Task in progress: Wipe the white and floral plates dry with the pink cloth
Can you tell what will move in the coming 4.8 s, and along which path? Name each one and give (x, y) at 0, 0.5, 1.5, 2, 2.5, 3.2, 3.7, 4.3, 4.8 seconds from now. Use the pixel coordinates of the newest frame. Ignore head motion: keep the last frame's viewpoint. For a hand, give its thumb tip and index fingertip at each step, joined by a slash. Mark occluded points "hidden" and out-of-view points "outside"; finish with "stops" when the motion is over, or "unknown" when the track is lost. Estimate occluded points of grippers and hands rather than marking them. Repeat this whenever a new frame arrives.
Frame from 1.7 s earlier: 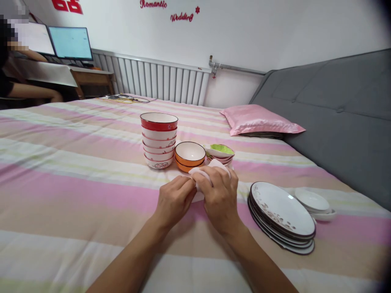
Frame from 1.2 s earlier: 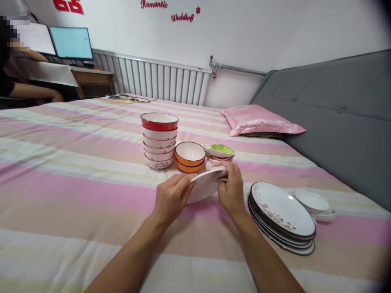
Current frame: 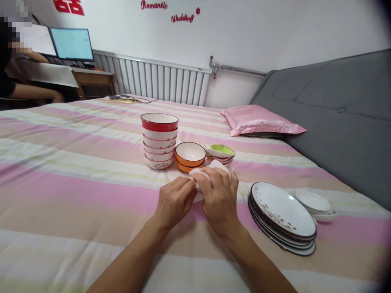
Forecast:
plain white plate: (198, 195) (203, 188) (204, 179) (199, 173) (202, 183) (199, 193) (201, 184) (201, 184) (198, 194)
pink cloth: (209, 169) (212, 171) (224, 181) (218, 184) (221, 177) (201, 174) (217, 172) (219, 173) (205, 170)
left hand: (194, 187)/(198, 188) (195, 186)/(199, 180) (186, 194)/(182, 202) (178, 172)/(179, 174) (187, 178)/(190, 174) (194, 185)/(200, 183) (189, 181)/(193, 175) (189, 181)/(193, 176) (194, 186)/(199, 184)
right hand: (202, 181)/(194, 175) (221, 182)/(210, 169) (221, 180)/(222, 173) (216, 182)/(218, 174) (221, 185)/(215, 167) (204, 180)/(196, 171) (220, 185)/(214, 167) (220, 184)/(215, 166) (203, 181)/(196, 173)

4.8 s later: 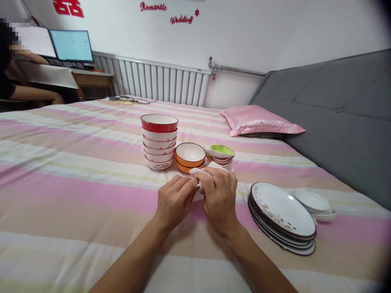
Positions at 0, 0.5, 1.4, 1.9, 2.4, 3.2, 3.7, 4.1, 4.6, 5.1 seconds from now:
plain white plate: (199, 195) (201, 189) (201, 184) (198, 193) (200, 193) (201, 184) (199, 181) (198, 179) (195, 180) (201, 188)
pink cloth: (205, 171) (206, 172) (218, 176) (204, 172) (205, 175) (216, 188) (217, 190) (217, 190) (217, 185) (212, 171)
left hand: (194, 186)/(199, 184) (195, 186)/(200, 180) (188, 181)/(192, 176) (193, 187)/(199, 185) (196, 187)/(201, 182) (190, 182)/(192, 173) (184, 195)/(181, 195) (180, 191)/(174, 198) (178, 173)/(178, 172) (188, 185)/(192, 180)
right hand: (204, 181)/(196, 173) (215, 180)/(204, 170) (217, 184)/(215, 169) (206, 181)/(198, 174) (212, 181)/(202, 172) (216, 185)/(215, 178) (216, 185)/(216, 178) (217, 186)/(216, 178) (214, 184)/(213, 173) (223, 187)/(212, 173)

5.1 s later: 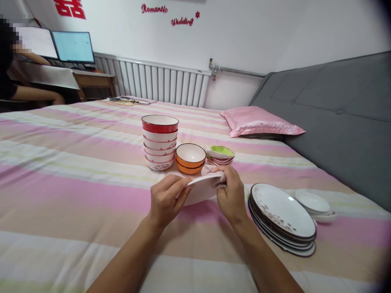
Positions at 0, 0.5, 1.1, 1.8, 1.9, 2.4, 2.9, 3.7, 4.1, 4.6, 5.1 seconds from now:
plain white plate: (201, 189) (198, 197) (201, 187) (201, 190) (200, 193) (199, 195) (202, 187) (199, 180) (200, 174) (198, 183) (199, 194)
pink cloth: (213, 172) (201, 178) (216, 172) (208, 172) (203, 175) (203, 177) (218, 173) (218, 189) (217, 189) (221, 181) (204, 179)
left hand: (189, 186)/(193, 181) (194, 190)/(199, 185) (190, 184)/(194, 179) (191, 189)/(196, 183) (192, 190)/(198, 184) (194, 190)/(199, 184) (191, 186)/(194, 180) (181, 197)/(177, 204) (177, 179)/(176, 182) (179, 178)/(185, 169) (192, 189)/(202, 182)
right hand: (223, 188)/(213, 173) (204, 184)/(195, 175) (221, 186)/(215, 172) (219, 185)/(208, 174) (212, 184)/(201, 176) (210, 184)/(201, 176) (220, 185)/(216, 173) (218, 187)/(218, 179) (218, 186)/(218, 177) (218, 185)/(215, 172) (212, 184)/(203, 178)

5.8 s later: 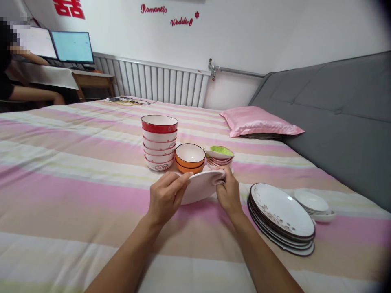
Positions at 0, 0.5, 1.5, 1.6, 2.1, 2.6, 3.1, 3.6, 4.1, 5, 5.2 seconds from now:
plain white plate: (200, 186) (200, 185) (206, 185) (208, 185) (202, 182) (200, 189) (198, 198) (200, 188) (198, 185) (198, 195) (201, 190)
pink cloth: (218, 175) (219, 173) (223, 169) (224, 169) (226, 178) (212, 173) (199, 180) (215, 173) (211, 174) (201, 178) (208, 174)
left hand: (186, 182)/(193, 173) (184, 182)/(191, 172) (189, 192)/(189, 190) (189, 194)/(189, 194) (181, 178)/(183, 176) (188, 187)/(194, 182) (193, 192)/(200, 189) (189, 185)/(194, 179) (183, 180)/(187, 174) (195, 192)/(201, 185) (196, 192)/(195, 175)

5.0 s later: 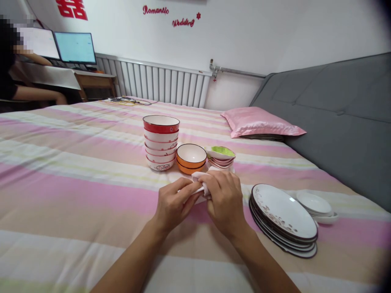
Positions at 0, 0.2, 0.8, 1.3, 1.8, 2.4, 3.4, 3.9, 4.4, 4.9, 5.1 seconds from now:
plain white plate: (200, 195) (203, 190) (211, 182) (200, 189) (200, 202) (201, 191) (203, 192) (208, 189) (212, 182) (203, 190) (203, 192)
pink cloth: (203, 178) (210, 174) (233, 171) (219, 176) (201, 181) (212, 173) (211, 175) (219, 171) (235, 171) (219, 174) (211, 174)
left hand: (197, 192)/(203, 185) (198, 192)/(197, 175) (189, 184)/(188, 194) (188, 183)/(189, 185) (198, 191)/(200, 192) (193, 185)/(192, 186) (196, 189)/(196, 189) (197, 191)/(196, 182) (191, 187)/(189, 197) (191, 185)/(193, 183) (195, 190)/(198, 186)
right hand: (210, 187)/(199, 178) (219, 183)/(209, 177) (232, 179)/(229, 168) (220, 188)/(214, 173) (205, 187)/(196, 180) (219, 186)/(212, 174) (220, 188)/(212, 177) (228, 183)/(220, 173) (234, 179)/(231, 168) (221, 187)/(216, 173) (222, 185)/(213, 176)

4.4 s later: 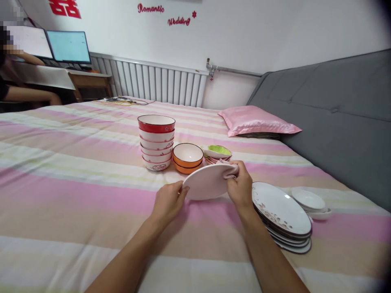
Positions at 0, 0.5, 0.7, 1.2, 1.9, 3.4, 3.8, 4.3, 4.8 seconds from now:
plain white plate: (208, 181) (198, 189) (198, 192) (196, 200) (196, 188) (198, 182) (196, 195) (144, 201) outside
pink cloth: (230, 170) (214, 173) (206, 173) (196, 180) (214, 186) (223, 175) (204, 175) (220, 205) (179, 212)
left hand: (186, 187)/(184, 197) (185, 185)/(188, 183) (189, 189)/(192, 186) (194, 191)/(196, 189) (185, 182)/(183, 186) (177, 178)/(183, 174) (187, 188)/(192, 184) (116, 210)/(122, 206) (54, 281)/(33, 283)
right hand: (229, 178)/(227, 167) (217, 186)/(211, 172) (217, 184)/(207, 176) (201, 185)/(192, 177) (212, 184)/(208, 175) (220, 183)/(215, 170) (218, 187)/(203, 175) (230, 215)/(221, 195) (178, 222)/(173, 203)

